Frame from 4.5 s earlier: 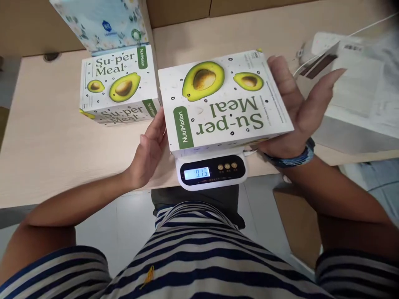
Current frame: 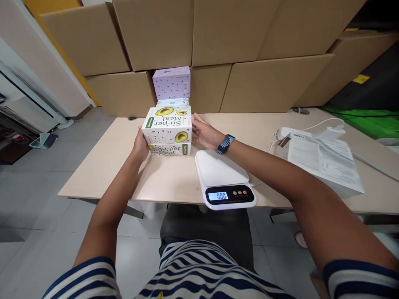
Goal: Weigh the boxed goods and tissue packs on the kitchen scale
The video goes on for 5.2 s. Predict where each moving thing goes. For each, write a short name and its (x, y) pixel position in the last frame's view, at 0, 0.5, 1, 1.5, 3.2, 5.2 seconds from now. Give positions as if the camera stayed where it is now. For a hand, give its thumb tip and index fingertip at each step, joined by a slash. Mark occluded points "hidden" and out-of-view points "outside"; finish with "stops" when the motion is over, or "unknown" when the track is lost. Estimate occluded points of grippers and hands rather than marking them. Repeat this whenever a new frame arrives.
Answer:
white and brown chocolate Su-per Meal box: (323, 164) (323, 164) (323, 164) (323, 164) (231, 147) (238, 154)
left hand: (139, 123)/(156, 120) (143, 122)/(158, 120) (141, 122)/(156, 117) (218, 199)/(223, 184) (218, 154)/(226, 144) (219, 192)/(203, 146)

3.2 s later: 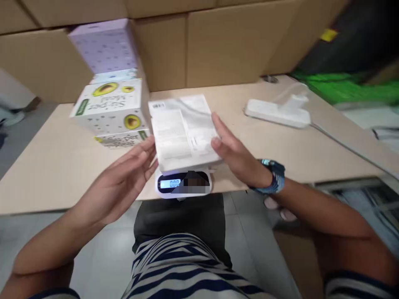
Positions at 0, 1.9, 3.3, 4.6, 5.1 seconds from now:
white and brown chocolate Su-per Meal box: (185, 135) (190, 141) (195, 150) (193, 139) (189, 135)
left hand: (152, 151)/(168, 135) (176, 188)/(153, 137) (158, 167)/(158, 147) (174, 181)/(153, 134) unknown

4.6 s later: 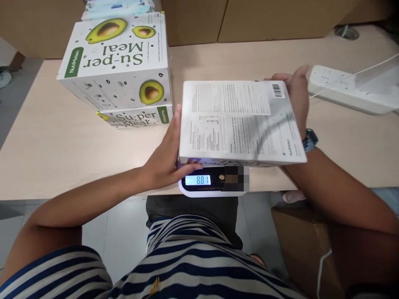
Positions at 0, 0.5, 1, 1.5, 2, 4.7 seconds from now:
white and brown chocolate Su-per Meal box: (242, 124) (224, 115) (231, 119) (228, 121) (224, 129) hidden

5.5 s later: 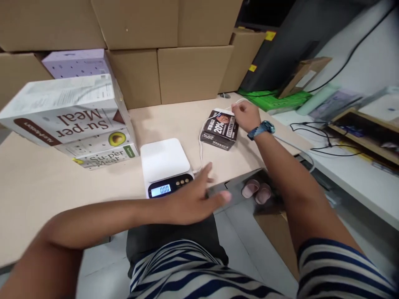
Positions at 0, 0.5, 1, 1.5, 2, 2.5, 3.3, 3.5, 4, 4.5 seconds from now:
dark brown BUJI snack box: (220, 130) (228, 138) (226, 120) (165, 153) stops
left hand: (230, 193)/(212, 161) (239, 150)/(226, 142) (204, 167)/(185, 125) (130, 179)/(138, 159) (126, 170)/(136, 151) (115, 181)/(133, 152) (121, 183)/(135, 154) (119, 183)/(135, 153) (117, 184)/(134, 152) (140, 190)/(133, 156)
right hand: (227, 106)/(230, 113) (240, 133)/(241, 131) (268, 135)/(255, 97) (199, 132)/(186, 111) (202, 123)/(192, 109) (203, 121)/(192, 115) (199, 125)/(185, 117) (197, 124)/(186, 117) (195, 124)/(186, 119) (205, 149)/(194, 136)

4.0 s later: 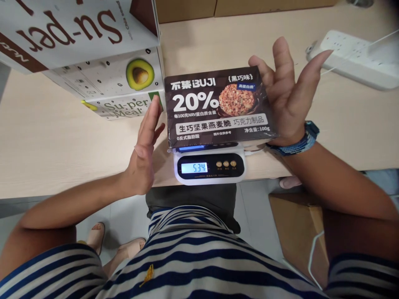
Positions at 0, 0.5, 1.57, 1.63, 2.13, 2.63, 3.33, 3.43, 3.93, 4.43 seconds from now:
dark brown BUJI snack box: (219, 109) (213, 111) hidden hidden hidden (270, 94) (219, 99) stops
left hand: (131, 151)/(158, 98) (166, 165)/(157, 106) unknown
right hand: (319, 40)/(266, 36) (295, 112)/(270, 81) outside (169, 25)/outside unknown

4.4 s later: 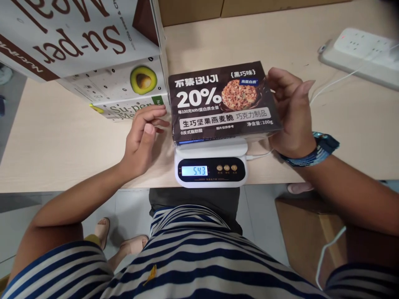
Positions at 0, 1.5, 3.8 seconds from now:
white and brown chocolate Su-per Meal box: (84, 33) (84, 33) (230, 124)
dark brown BUJI snack box: (223, 103) (233, 98) (256, 6)
left hand: (149, 130)/(165, 114) (191, 154)/(177, 93) (180, 222)/(154, 142)
right hand: (311, 80)/(267, 74) (276, 134)/(279, 88) (312, 169)/(275, 121)

